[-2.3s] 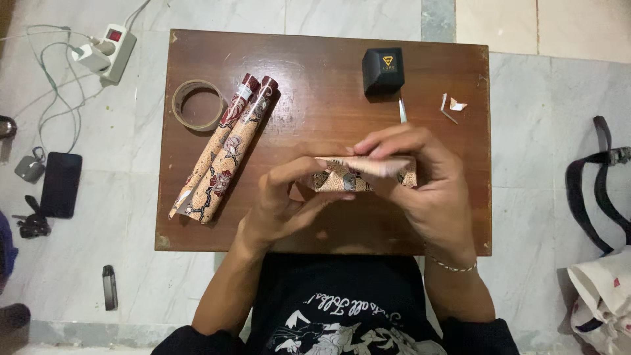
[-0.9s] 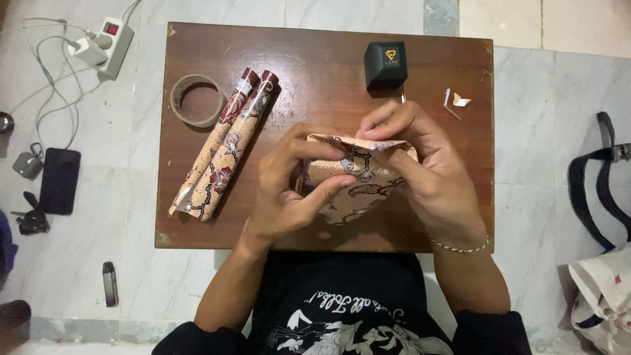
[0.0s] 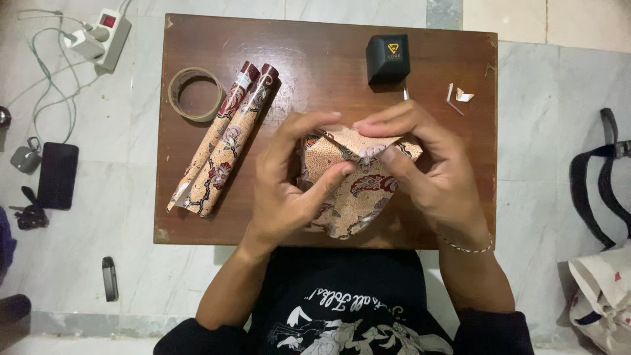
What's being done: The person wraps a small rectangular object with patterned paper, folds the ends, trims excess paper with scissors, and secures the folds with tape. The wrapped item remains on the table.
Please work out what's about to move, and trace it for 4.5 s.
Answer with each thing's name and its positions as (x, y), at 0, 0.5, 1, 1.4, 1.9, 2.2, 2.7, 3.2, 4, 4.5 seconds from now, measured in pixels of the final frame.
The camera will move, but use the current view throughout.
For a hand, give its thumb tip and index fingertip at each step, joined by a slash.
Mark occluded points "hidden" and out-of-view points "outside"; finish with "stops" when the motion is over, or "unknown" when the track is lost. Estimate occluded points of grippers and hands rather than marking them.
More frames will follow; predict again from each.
box wrapped in patterned paper: (357, 182) (362, 191) (359, 199) (352, 199) (353, 197) (353, 197) (351, 194) (351, 196) (349, 204) (349, 203)
left hand: (352, 170)/(335, 118) (354, 198)/(347, 162) (362, 220)/(355, 170) (363, 206)/(351, 154) (360, 187)/(348, 134) (359, 188)/(347, 134) (360, 184)/(345, 132) (360, 180)/(348, 140) (358, 194)/(352, 157) (359, 194)/(353, 166)
right hand: (378, 151)/(367, 135) (378, 192)/(376, 167) (375, 192)/(373, 170) (369, 187)/(369, 153) (368, 174)/(370, 132) (368, 174)/(369, 130) (371, 169)/(373, 128) (372, 166)/(370, 136) (355, 184)/(356, 165) (349, 189)/(351, 172)

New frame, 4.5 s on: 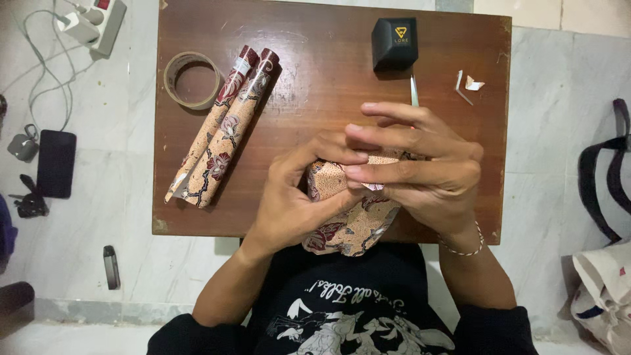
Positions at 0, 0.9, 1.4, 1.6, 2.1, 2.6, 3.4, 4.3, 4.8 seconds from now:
box wrapped in patterned paper: (353, 201) (345, 155) (346, 162) (340, 162) (345, 164) (347, 160) (346, 161) (339, 166) (340, 165)
orange-handled scissors: (415, 99) (415, 99) (415, 99) (415, 99) (415, 99) (415, 99) (415, 99) (412, 128) (418, 132)
left hand: (363, 191)/(357, 162) (350, 125)/(343, 105) (347, 131)/(340, 108) (345, 127)/(339, 105) (341, 131)/(338, 103) (331, 120)/(330, 101) (334, 126)/(331, 94) (339, 126)/(344, 101) (341, 129)/(345, 101)
right hand: (353, 186)/(355, 169) (361, 117)/(356, 101) (353, 122)/(351, 106) (353, 121)/(353, 107) (354, 126)/(350, 112) (355, 122)/(351, 109) (354, 122)/(348, 108) (412, 159)/(426, 125) (436, 157)/(439, 133)

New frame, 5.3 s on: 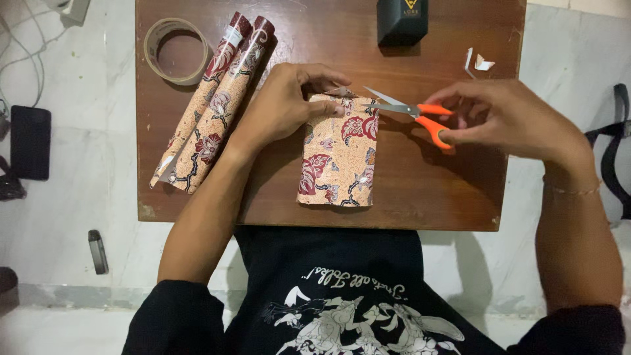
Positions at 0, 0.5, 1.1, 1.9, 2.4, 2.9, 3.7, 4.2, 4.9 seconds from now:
orange-handled scissors: (413, 111) (402, 102) (394, 104) (391, 100) (390, 100) (389, 99) (379, 98) (374, 97) (371, 95)
left hand: (342, 113)/(345, 80) (345, 97)/(346, 89) (349, 93)/(346, 88) (349, 88)/(348, 83) (348, 88)/(348, 81) stops
right hand: (444, 141)/(429, 103) (436, 123)/(417, 96) (429, 123)/(412, 96) (425, 120)/(406, 91) (422, 118)/(401, 92) (416, 119)/(397, 91) (409, 116)/(390, 86) (406, 114)/(388, 85) (401, 111)/(389, 84)

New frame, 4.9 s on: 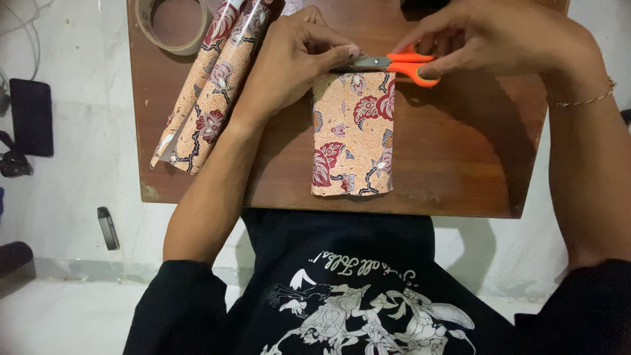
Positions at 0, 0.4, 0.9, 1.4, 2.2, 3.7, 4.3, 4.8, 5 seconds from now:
box wrapped in patterned paper: (353, 132) (353, 133) (352, 132) (352, 132) (352, 132) (354, 84) (387, 138) stops
orange-handled scissors: (383, 62) (379, 63) (395, 53) (424, 45) (419, 34) stops
small patterned paper offcut: hidden hidden (348, 40) (349, 9) (429, 48) (498, 35) stops
left hand: (354, 49)/(356, 43) (354, 51)/(355, 44) (348, 38)/(352, 31) (336, 15)/(341, 9) (429, 52)/(433, 32) (331, 110)/(287, 26) (332, 182)/(345, 120) (333, 179)/(347, 110) (341, 177)/(354, 108)
right hand: (416, 80)/(403, 49) (411, 79)/(398, 52) (431, 68)/(421, 38) (455, 64)/(454, 34) (433, 49)/(443, 40) (387, 102)/(439, 38) (403, 175)/(441, 119) (401, 173)/(440, 98) (403, 170)/(436, 102)

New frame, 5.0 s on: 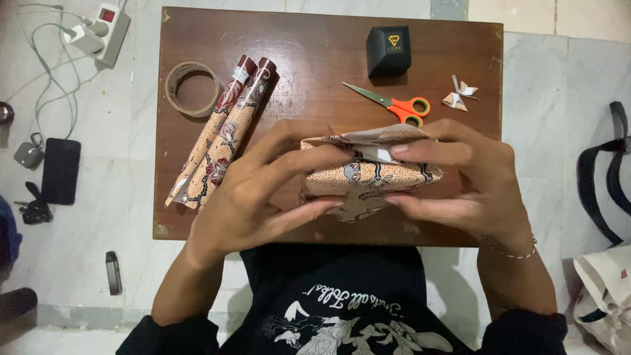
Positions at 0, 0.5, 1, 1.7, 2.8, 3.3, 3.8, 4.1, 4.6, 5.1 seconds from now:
box wrapped in patterned paper: (369, 176) (369, 176) (367, 178) (368, 179) (369, 185) (368, 193) (376, 212) stops
left hand: (336, 210)/(344, 156) (338, 213)/(344, 157) (335, 212)/(342, 157) (339, 211)/(345, 149) (343, 216)/(348, 159) (352, 215)/(355, 147) (347, 250)/(358, 201) (354, 252)/(365, 199) (354, 254)/(361, 212) (350, 246)/(354, 211)
right hand: (387, 203)/(406, 151) (388, 204)/(402, 153) (387, 207)/(393, 162) (386, 202)/(393, 153) (385, 193)/(397, 139) (389, 185)/(395, 144) (395, 228)/(402, 193) (394, 229)/(405, 192) (404, 241)/(413, 205) (399, 237)/(406, 205)

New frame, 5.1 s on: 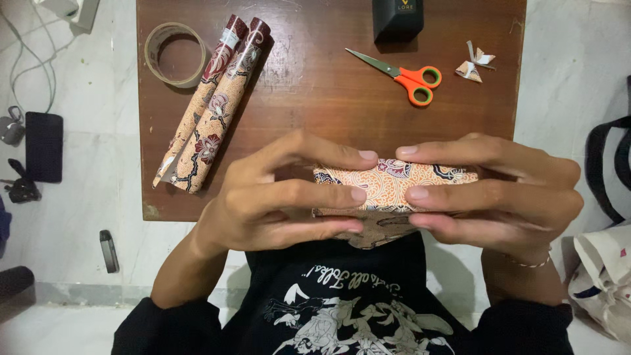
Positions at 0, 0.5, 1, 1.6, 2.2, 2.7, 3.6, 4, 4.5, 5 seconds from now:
box wrapped in patterned paper: (387, 199) (381, 195) (378, 201) (376, 198) (376, 197) (375, 194) (354, 154) stops
left hand: (355, 233)/(361, 197) (357, 220)/(360, 189) (358, 218)/(349, 161) (354, 201)/(341, 128) (355, 204)/(347, 131) (357, 201)/(350, 116) (343, 134)/(334, 91) (348, 123)/(334, 85) (350, 124)/(338, 101) (349, 127)/(334, 108)
right hand: (409, 223)/(420, 189) (401, 206)/(412, 178) (403, 207)/(418, 160) (400, 184)/(414, 127) (400, 183)/(414, 126) (402, 183)/(418, 114) (374, 130)/(372, 83) (370, 124)/(371, 91) (368, 124)/(367, 103) (367, 123)/(364, 107)

